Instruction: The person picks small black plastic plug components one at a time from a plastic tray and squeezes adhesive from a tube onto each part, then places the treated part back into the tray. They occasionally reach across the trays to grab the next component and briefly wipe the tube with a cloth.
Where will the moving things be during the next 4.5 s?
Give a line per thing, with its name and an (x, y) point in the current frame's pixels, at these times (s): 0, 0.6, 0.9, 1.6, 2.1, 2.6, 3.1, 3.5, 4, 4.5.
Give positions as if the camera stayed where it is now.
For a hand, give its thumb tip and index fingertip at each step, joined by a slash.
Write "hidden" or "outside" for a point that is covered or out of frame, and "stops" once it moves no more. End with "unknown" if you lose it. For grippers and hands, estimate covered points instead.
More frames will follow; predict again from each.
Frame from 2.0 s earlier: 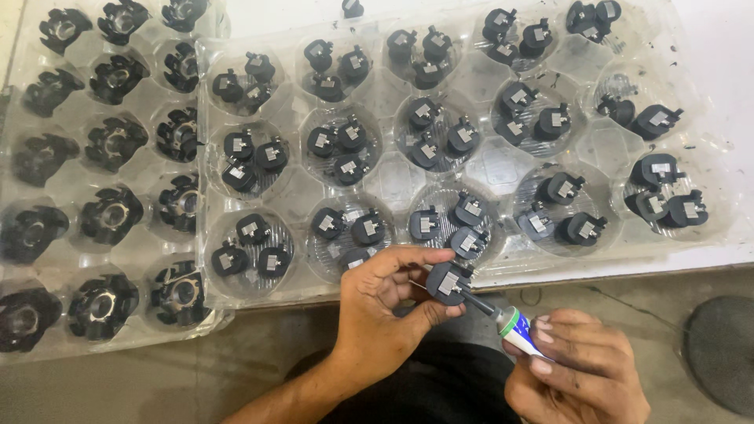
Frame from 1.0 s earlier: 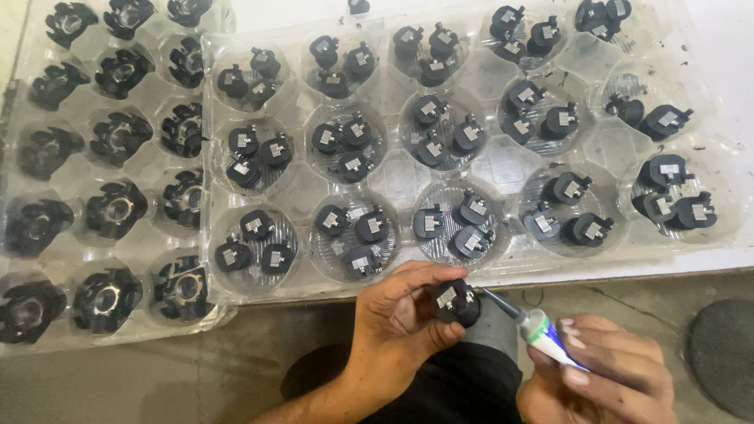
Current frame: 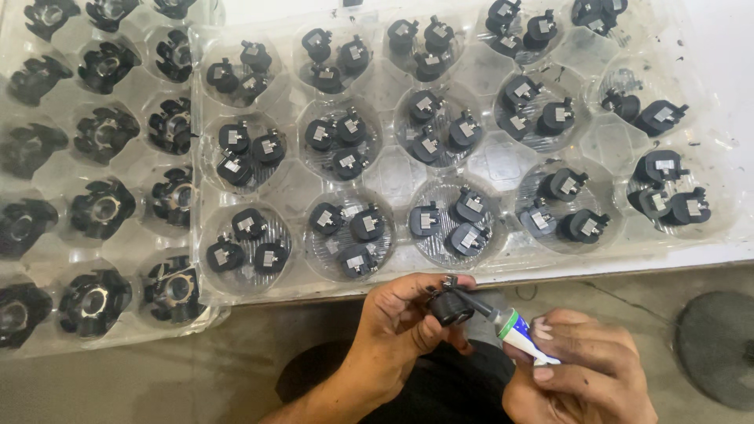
adhesive tube with dark nozzle: (514, 330) (676, 336) (682, 343) (640, 340) (654, 338) (605, 327) (521, 334) (529, 336) (527, 339) (528, 344)
black plastic plug component: (450, 305) (557, 139) (654, 65) (651, 78) stops
black plastic plug component: (623, 106) (623, 106) (623, 106) (623, 106) (579, 134) (534, 163) (448, 294) (454, 288) stops
left hand: (442, 323)/(465, 286) (537, 169)/(552, 116) (618, 68)/(650, 49) (637, 75)/(617, 66) (596, 115)/(605, 76) (516, 196)/(517, 150) (448, 311)/(447, 271) (454, 304)/(460, 257) (456, 314)/(460, 259) (457, 316)/(456, 261)
right hand: (511, 342)/(544, 368) (676, 358)/(699, 352) (699, 362)/(709, 356) (660, 360)/(671, 359) (665, 358)/(686, 352) (610, 334)/(630, 337) (523, 344)/(559, 344) (519, 352)/(562, 350) (521, 350)/(557, 355) (519, 358)/(557, 358)

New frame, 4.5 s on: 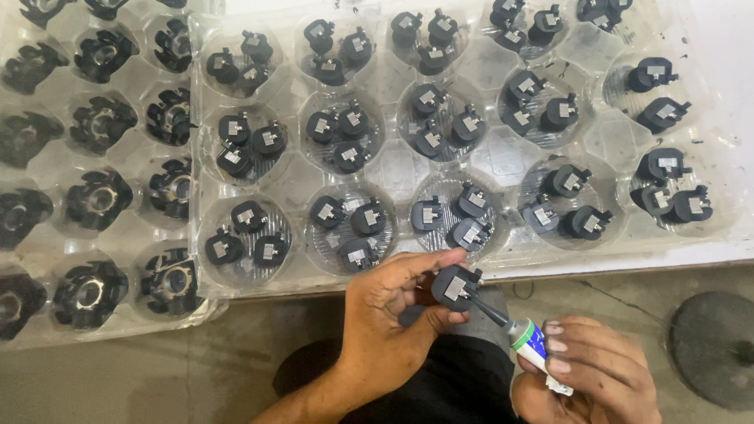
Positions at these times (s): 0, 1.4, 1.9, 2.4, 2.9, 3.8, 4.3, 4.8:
adhesive tube with dark nozzle: (528, 340) (518, 334) (667, 369) (615, 373) (610, 345) (561, 336) (501, 324) (495, 326)
black plastic plug component: (455, 287) (451, 308) (540, 162) (581, 129) (622, 95) stops
black plastic plug component: outside outside outside outside (560, 80) (442, 238) (421, 282) (415, 289)
left hand: (458, 312)/(458, 257) (433, 319)/(469, 293) (534, 194)/(542, 141) (600, 111)/(591, 61) (604, 17)/outside (447, 269)/(456, 202) (424, 300)/(415, 256) (418, 308)/(409, 260)
right hand: (519, 354)/(557, 355) (513, 349)/(553, 347) (673, 377)/(705, 394) (624, 396)/(671, 390) (624, 359)/(645, 365) (565, 351)/(592, 359) (494, 332)/(536, 340) (489, 334)/(526, 343)

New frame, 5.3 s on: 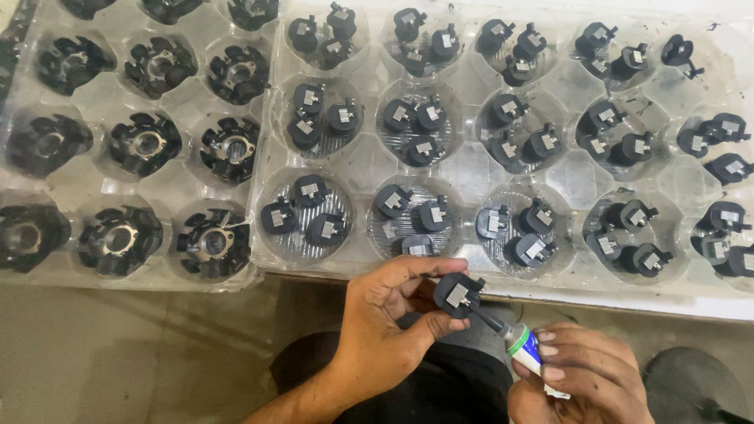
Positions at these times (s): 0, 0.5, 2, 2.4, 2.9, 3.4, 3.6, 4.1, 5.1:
adhesive tube with dark nozzle: (523, 345) (523, 350) (516, 343) (628, 379) (582, 379) (559, 361) (552, 358) (567, 364) (523, 358)
black plastic plug component: (457, 294) (453, 294) (456, 313) (499, 238) (740, 49) (715, 86) stops
black plastic plug component: (676, 51) (676, 51) (676, 51) (676, 51) hidden hidden hidden (693, 35) (458, 306)
left hand: (452, 319)/(458, 268) (458, 321)/(456, 264) (438, 324)/(471, 297) (477, 268)/(481, 213) (696, 70)/(683, 56) (646, 73)/(650, 61) (617, 67)/(626, 60) (704, 58)/(739, 26) (449, 323)/(464, 280)
right hand: (512, 356)/(554, 365) (512, 369)/(553, 370) (511, 354)/(545, 366) (632, 366)/(679, 389) (583, 398)/(623, 404) (559, 363)/(597, 377) (553, 364)/(593, 381) (573, 371)/(618, 387) (514, 358)/(558, 380)

